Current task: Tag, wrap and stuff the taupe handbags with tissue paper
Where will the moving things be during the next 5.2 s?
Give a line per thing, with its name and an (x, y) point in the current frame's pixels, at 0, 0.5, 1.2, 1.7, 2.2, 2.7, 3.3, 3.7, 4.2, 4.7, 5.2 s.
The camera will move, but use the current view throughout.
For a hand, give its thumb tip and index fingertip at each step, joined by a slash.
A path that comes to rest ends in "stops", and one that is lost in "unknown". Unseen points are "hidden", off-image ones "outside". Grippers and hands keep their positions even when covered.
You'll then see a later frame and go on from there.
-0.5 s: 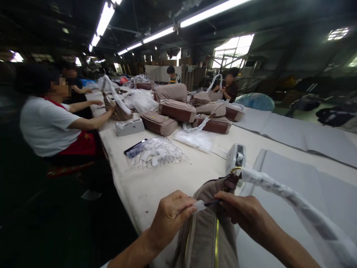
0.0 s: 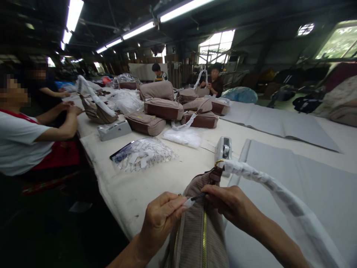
taupe handbag with wrapped strap: (196, 227) (201, 225) (213, 223) (215, 251) (219, 258) (228, 252) (226, 245) (224, 241) (223, 238) (227, 236) (232, 234)
small white zipper-pull sleeve: (189, 203) (191, 201) (204, 194) (212, 206) (215, 208) (208, 206) (202, 208) (199, 206) (200, 207) (200, 207) (204, 209)
left hand: (184, 207)/(190, 202) (184, 205)/(191, 200) (204, 195)/(209, 193) (212, 206)/(216, 209) (217, 206)/(216, 214) (215, 208)/(216, 201) (210, 211)/(210, 199) (206, 205)/(212, 208) (207, 208)/(211, 205) (205, 206)/(211, 206) (209, 208)/(214, 209)
right hand: (209, 197)/(201, 195) (211, 198)/(203, 198) (216, 180)/(207, 169) (242, 210)/(238, 204) (219, 218)/(218, 213) (223, 210)/(223, 215) (219, 202)/(213, 206) (214, 206)/(206, 205) (220, 208)/(210, 209) (221, 205)/(209, 204) (230, 211)/(219, 203)

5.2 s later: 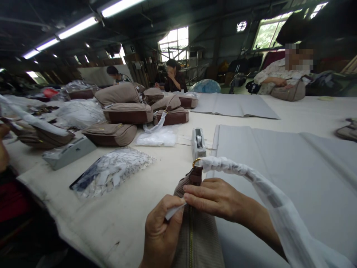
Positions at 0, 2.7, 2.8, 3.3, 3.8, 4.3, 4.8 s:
taupe handbag with wrapped strap: (194, 229) (188, 211) (188, 213) (183, 233) (184, 239) (185, 238) (188, 237)
small white zipper-pull sleeve: (175, 211) (180, 203) (180, 204) (183, 201) (185, 202) stops
piece of clear tape: hidden hidden hidden hidden (188, 205) (188, 205) (189, 213)
left hand: (181, 207)/(185, 206) (179, 204)/(182, 210) (179, 203)/(182, 209) (174, 207)/(179, 208) (179, 207)/(181, 206) (181, 210)/(185, 214) (177, 209)/(184, 212)

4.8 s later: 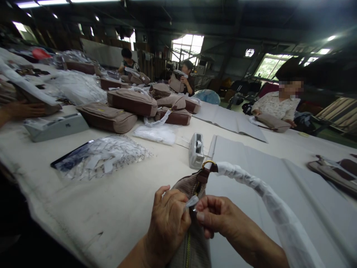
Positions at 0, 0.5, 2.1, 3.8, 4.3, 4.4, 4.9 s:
taupe handbag with wrapped strap: (192, 232) (191, 238) (176, 221) (174, 203) (174, 198) stops
small white zipper-pull sleeve: (192, 202) (186, 210) (182, 209) hidden hidden hidden hidden
small white zipper-pull sleeve: hidden hidden hidden hidden (107, 161) (112, 164) (150, 192)
left hand: (183, 205)/(190, 210) (183, 209)/(187, 217) (179, 214)/(181, 221) (172, 238)/(170, 208) (110, 159)/(107, 160) (109, 160)/(107, 161) (148, 187)/(149, 190)
right hand: (195, 216)/(198, 215) (189, 213)/(199, 210) (181, 203)/(184, 189) unknown

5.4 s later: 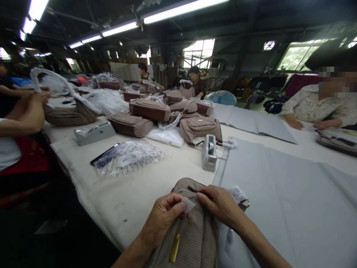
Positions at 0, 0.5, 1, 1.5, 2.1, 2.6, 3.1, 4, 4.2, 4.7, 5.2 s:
taupe handbag with wrapped strap: (189, 229) (184, 227) (183, 228) (183, 228) (182, 229) (180, 229) (180, 229) (174, 228) stops
small white zipper-pull sleeve: (187, 205) (175, 200) (181, 196) (183, 195) (186, 193) (188, 189) (189, 185) (181, 189) (181, 189) (178, 186) (176, 188)
left hand: (187, 202)/(187, 205) (173, 201)/(176, 200) (177, 199)/(182, 196) (179, 199)/(186, 196) (187, 194)/(190, 191) (194, 186)/(197, 189) (194, 182)/(196, 173) (186, 187)/(182, 193) (185, 184)/(181, 192) (184, 185)/(181, 191) (178, 188)/(178, 193)
right hand: (200, 194)/(198, 197) (196, 197)/(189, 193) (197, 198)/(190, 190) (196, 195)/(190, 190) (196, 197)/(189, 189) (199, 196)/(193, 181) (192, 190)/(190, 191) (188, 191)/(186, 187) (186, 188)/(186, 193) (183, 189)/(185, 193) (183, 188)/(181, 193)

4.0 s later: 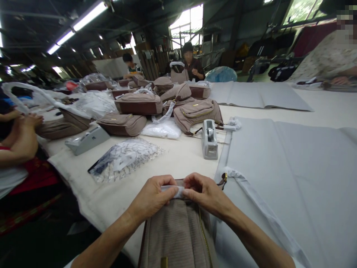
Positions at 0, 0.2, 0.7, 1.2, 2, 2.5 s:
small white zipper-pull sleeve: (175, 191) (174, 191) (170, 188) (169, 190) (168, 190) (178, 196)
left hand: (179, 189)/(176, 195) (178, 186)/(175, 194) (177, 186)/(175, 193) (171, 190)/(173, 195) (173, 190)/(173, 191) (171, 200)/(177, 203)
right hand: (183, 192)/(182, 187) (179, 190)/(182, 193) (176, 192)/(180, 194) (176, 190)/(176, 194) (177, 190)/(175, 194) (189, 192)/(178, 188)

